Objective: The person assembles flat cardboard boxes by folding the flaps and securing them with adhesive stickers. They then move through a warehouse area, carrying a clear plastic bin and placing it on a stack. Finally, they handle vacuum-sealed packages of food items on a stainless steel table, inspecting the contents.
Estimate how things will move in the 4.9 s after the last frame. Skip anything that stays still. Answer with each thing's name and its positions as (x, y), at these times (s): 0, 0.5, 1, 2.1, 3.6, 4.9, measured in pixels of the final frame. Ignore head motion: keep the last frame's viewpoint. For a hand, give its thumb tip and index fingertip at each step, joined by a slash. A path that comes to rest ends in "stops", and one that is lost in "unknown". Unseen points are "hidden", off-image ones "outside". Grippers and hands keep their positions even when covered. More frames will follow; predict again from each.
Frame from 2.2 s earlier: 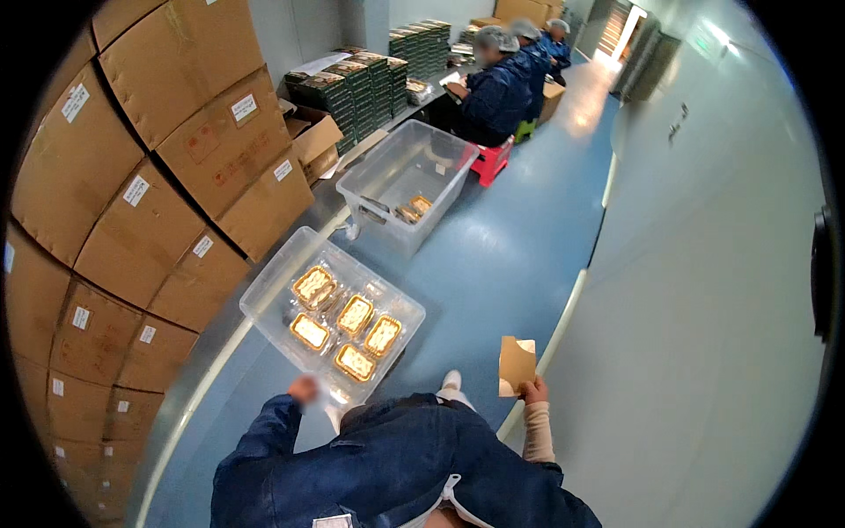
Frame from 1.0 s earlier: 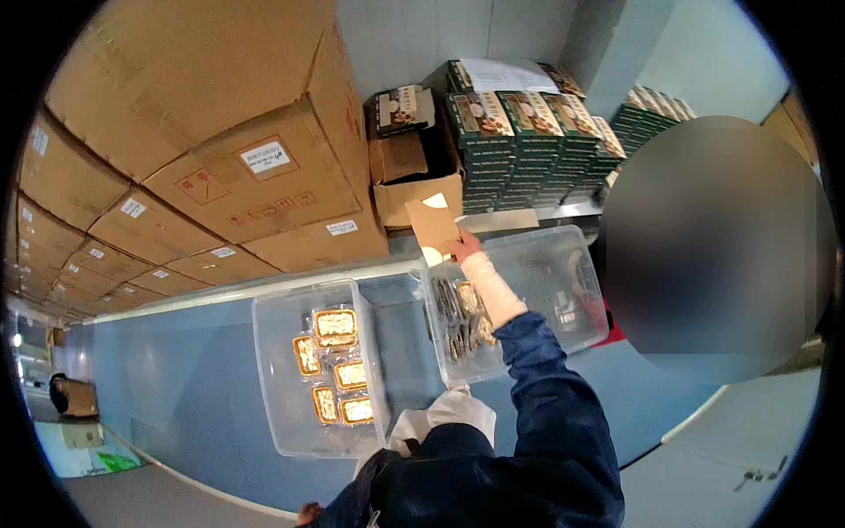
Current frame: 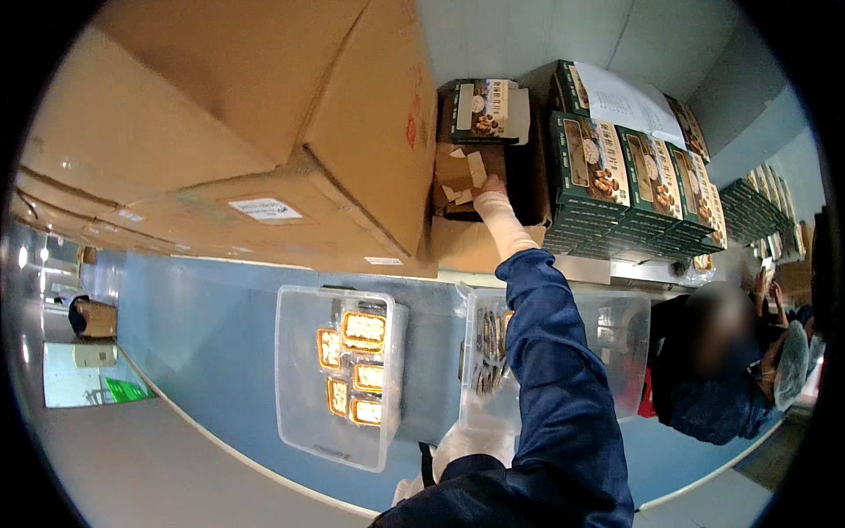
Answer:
brown cardboard piece: (461, 176) (389, 128) stops
clear plastic bin with stacked gold food trays: (341, 375) (341, 375) (341, 375) (341, 375) (353, 375) (487, 322)
clear plastic bin with black handles: (561, 356) (561, 356) (561, 356) (561, 356) (499, 513) (482, 491)
left hand: (352, 508)/(354, 509) outside/(294, 527) unknown
right hand: (474, 191)/(491, 180) (508, 347)/(508, 342) (378, 441)/(378, 436) (498, 426)/(493, 428) outside outside

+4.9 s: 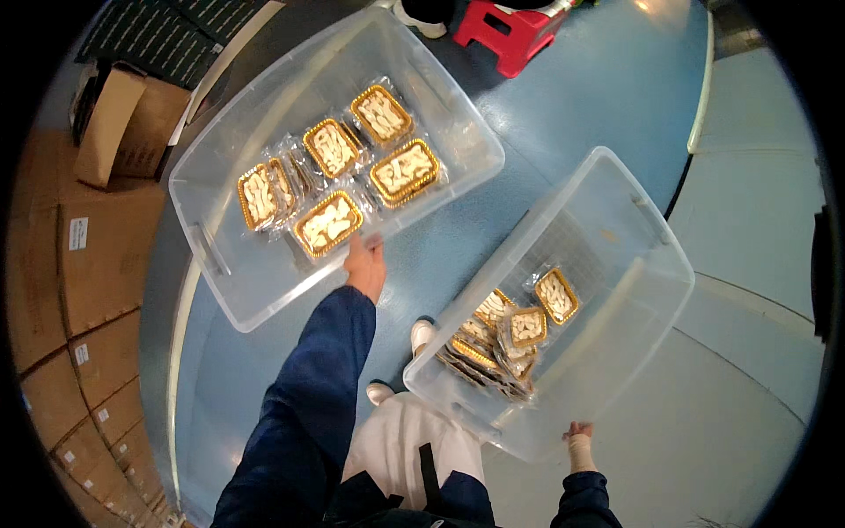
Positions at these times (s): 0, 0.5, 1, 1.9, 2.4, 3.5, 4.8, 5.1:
clear plastic bin with black handles: (548, 306) (566, 300) hidden outside outside outside outside outside
left hand: (353, 232)/(364, 233) (406, 308)/(393, 295) (396, 459)/(385, 423) (373, 430)/(378, 395) (371, 432)/(374, 397) (357, 423)/(358, 391) (445, 345)/(441, 323) (369, 464)/(365, 458)
right hand: (579, 420)/(578, 422) (609, 428)/(613, 431) unknown

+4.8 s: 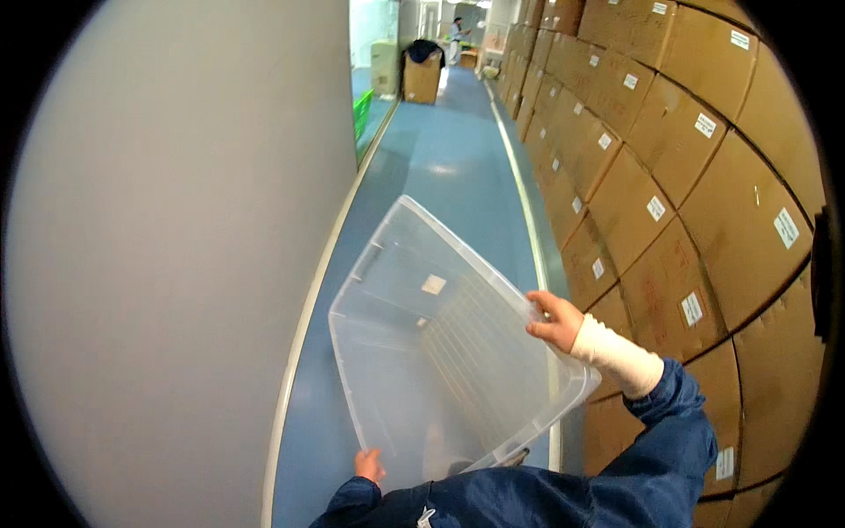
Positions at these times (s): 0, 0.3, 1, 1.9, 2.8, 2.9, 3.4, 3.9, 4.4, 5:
clear plastic bin with black handles: (449, 350) (438, 148) (438, 95) (444, 76) (442, 68) (442, 69) (443, 67) stops
left hand: (377, 450)/(377, 450) (368, 220)/(370, 226) (392, 127)/(391, 130) (409, 91)/(409, 94) (417, 77)/(418, 79) (418, 77)/(418, 79) (421, 74)/(421, 75) (428, 72)/(428, 74) (429, 73)/(429, 74) (430, 67)/(430, 67)
right hand: (531, 328)/(531, 296) (479, 123)/(484, 120) (467, 85)/(473, 84) (464, 73)/(467, 72) (459, 65)/(462, 66) stops

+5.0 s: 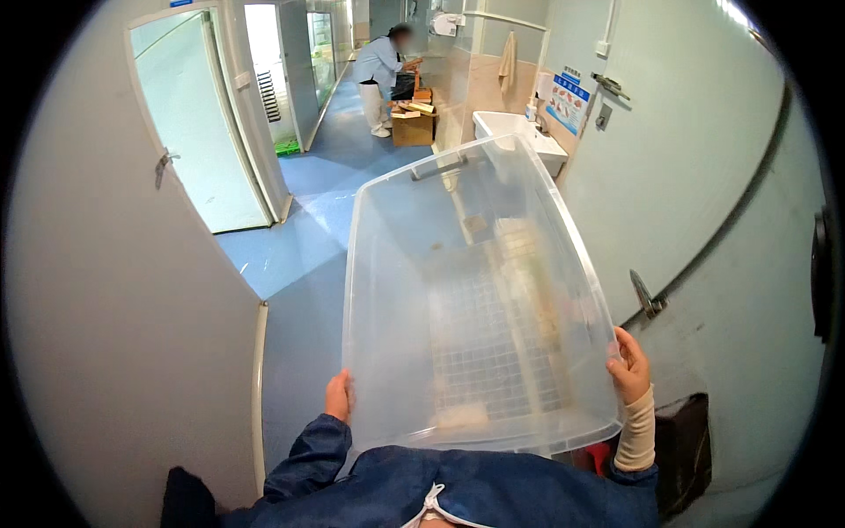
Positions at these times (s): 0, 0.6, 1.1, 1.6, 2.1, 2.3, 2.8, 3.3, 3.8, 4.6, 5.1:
clear plastic bin with black handles: (478, 304) (398, 175) (371, 129) (336, 111) (306, 107) (295, 107) (269, 102) (245, 80) (258, 59) (269, 48) (275, 57)
left hand: (345, 371)/(349, 384) (311, 214)/(320, 218) (309, 151)/(315, 155) (292, 132)/(298, 133) (277, 121)/(283, 124) (274, 119)/(279, 124) (256, 117)/(258, 122) (226, 97)/(230, 98) (224, 71)/(224, 74) (241, 56)/(242, 58) (251, 54)/(253, 55)
right hand: (611, 362)/(616, 329) (455, 140)/(455, 130) (412, 95)/(413, 90) (363, 73)/(361, 69) (330, 69)/(327, 67) (318, 68)/(315, 68) (293, 63)/(289, 62) (275, 52)/(273, 47) (266, 46)/(268, 40) (278, 36)/(280, 31) (281, 44)/(281, 42)

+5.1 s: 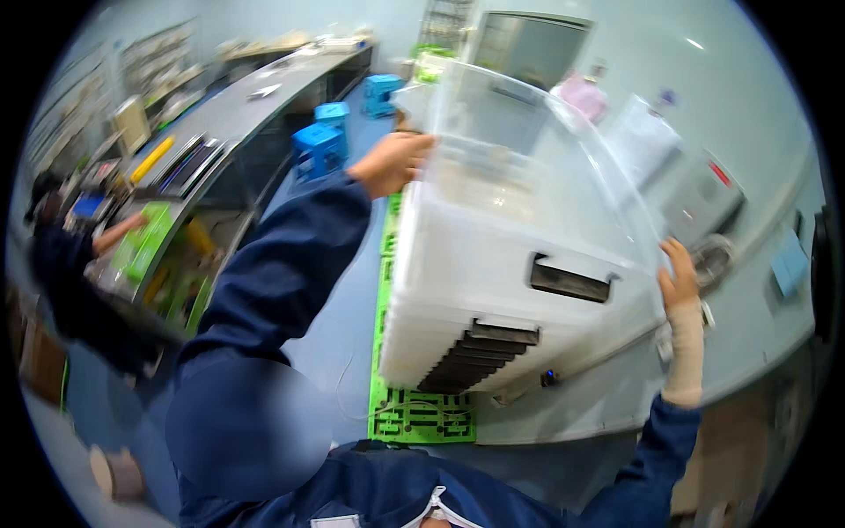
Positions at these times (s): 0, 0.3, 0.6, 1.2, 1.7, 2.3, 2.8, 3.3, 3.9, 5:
clear plastic bin with black handles: (528, 205) (494, 226) (494, 226) hidden hidden hidden hidden hidden hidden hidden
sealed pack of large dark round slices: hidden hidden hidden hidden hidden (85, 201) (85, 201) (85, 201) (85, 201) (66, 216)
left hand: (432, 138)/(434, 148) (322, 271)/(330, 264) (163, 385)/(167, 382) (93, 426)/(95, 424) (100, 491)/(102, 492) (35, 365)/(35, 365) (31, 348)/(32, 347) (44, 252)/(47, 251) (69, 218)/(71, 218) (68, 223)/(72, 225)
right hand: (668, 270)/(668, 245) (573, 366)/(562, 350) (297, 348)/(284, 345) (102, 335)/(98, 338) (47, 354)/(46, 356) (35, 325)/(34, 325) (35, 297)/(36, 296) (54, 267)/(54, 265) (87, 214)/(93, 215) (65, 231)/(68, 232)

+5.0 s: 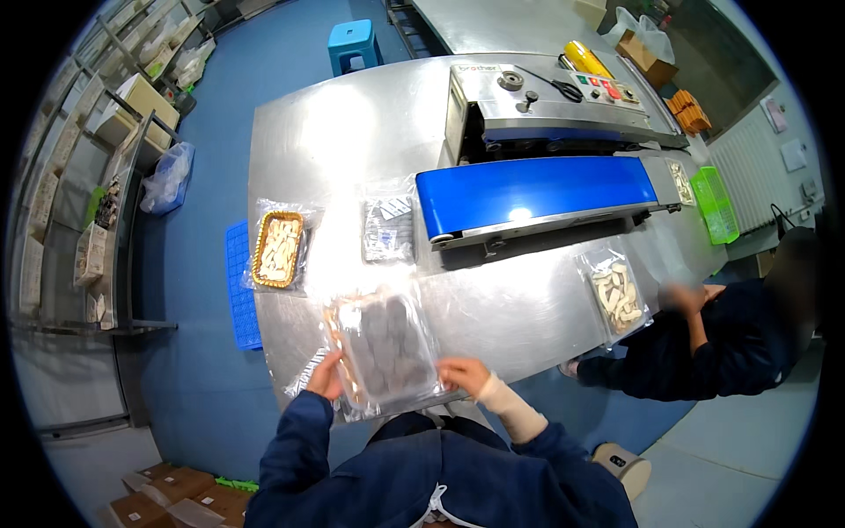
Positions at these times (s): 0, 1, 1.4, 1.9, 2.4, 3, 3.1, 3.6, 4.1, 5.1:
sealed pack of tan slices: (370, 350) (525, 376) (546, 374) (580, 386) (592, 378) (594, 376) (587, 374) (572, 369) (637, 406) (627, 488)
sealed pack of large dark round slices: (391, 346) (517, 407) (533, 405) (579, 413) (581, 406) (579, 410) (572, 414) (548, 406) (599, 434) (585, 498)
sealed pack of small dark slices: (388, 227) (378, 203) (416, 299) (480, 344) (524, 369) hidden hidden hidden hidden hidden
left hand: (339, 354)/(350, 345) (400, 229)/(368, 204) (421, 325)/(405, 278) (459, 338)/(474, 332) (506, 360)/(536, 360) (552, 353)/(547, 336) (548, 353)/(540, 331) (543, 342)/(540, 321) (618, 390)/(622, 354) (621, 462)/(624, 458)
right hand: (444, 373)/(435, 366) (541, 414)/(534, 401) (550, 407)/(542, 393) (601, 415)/(590, 397) (608, 397)/(593, 380) (598, 398)/(593, 378) (592, 399)/(588, 376) (567, 388)/(568, 361) (602, 421)/(607, 395) (587, 495)/(599, 477)

